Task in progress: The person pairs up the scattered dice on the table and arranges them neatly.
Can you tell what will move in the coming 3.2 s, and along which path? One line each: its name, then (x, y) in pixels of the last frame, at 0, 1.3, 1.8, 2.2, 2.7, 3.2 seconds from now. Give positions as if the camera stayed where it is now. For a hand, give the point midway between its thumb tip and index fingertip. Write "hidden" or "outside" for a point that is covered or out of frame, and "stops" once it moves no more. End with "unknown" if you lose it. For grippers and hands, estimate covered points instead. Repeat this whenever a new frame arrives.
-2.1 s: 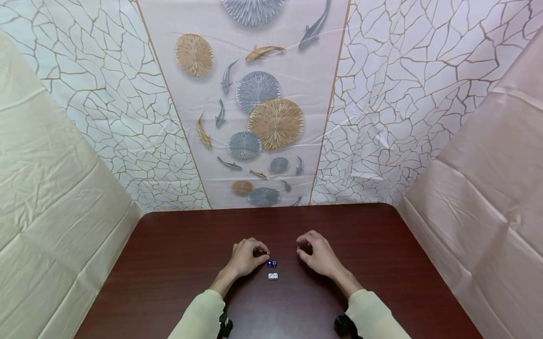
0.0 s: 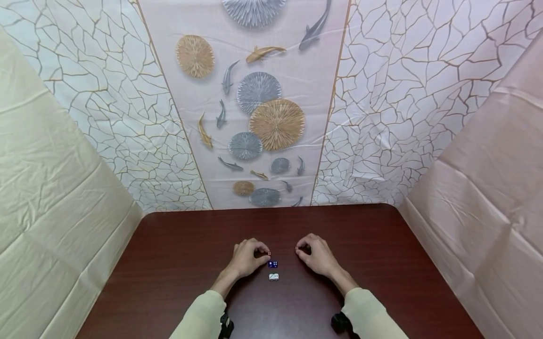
small red die: (298, 249) (278, 253) (275, 253) stops
right hand: (302, 249) (283, 251) (279, 253) stops

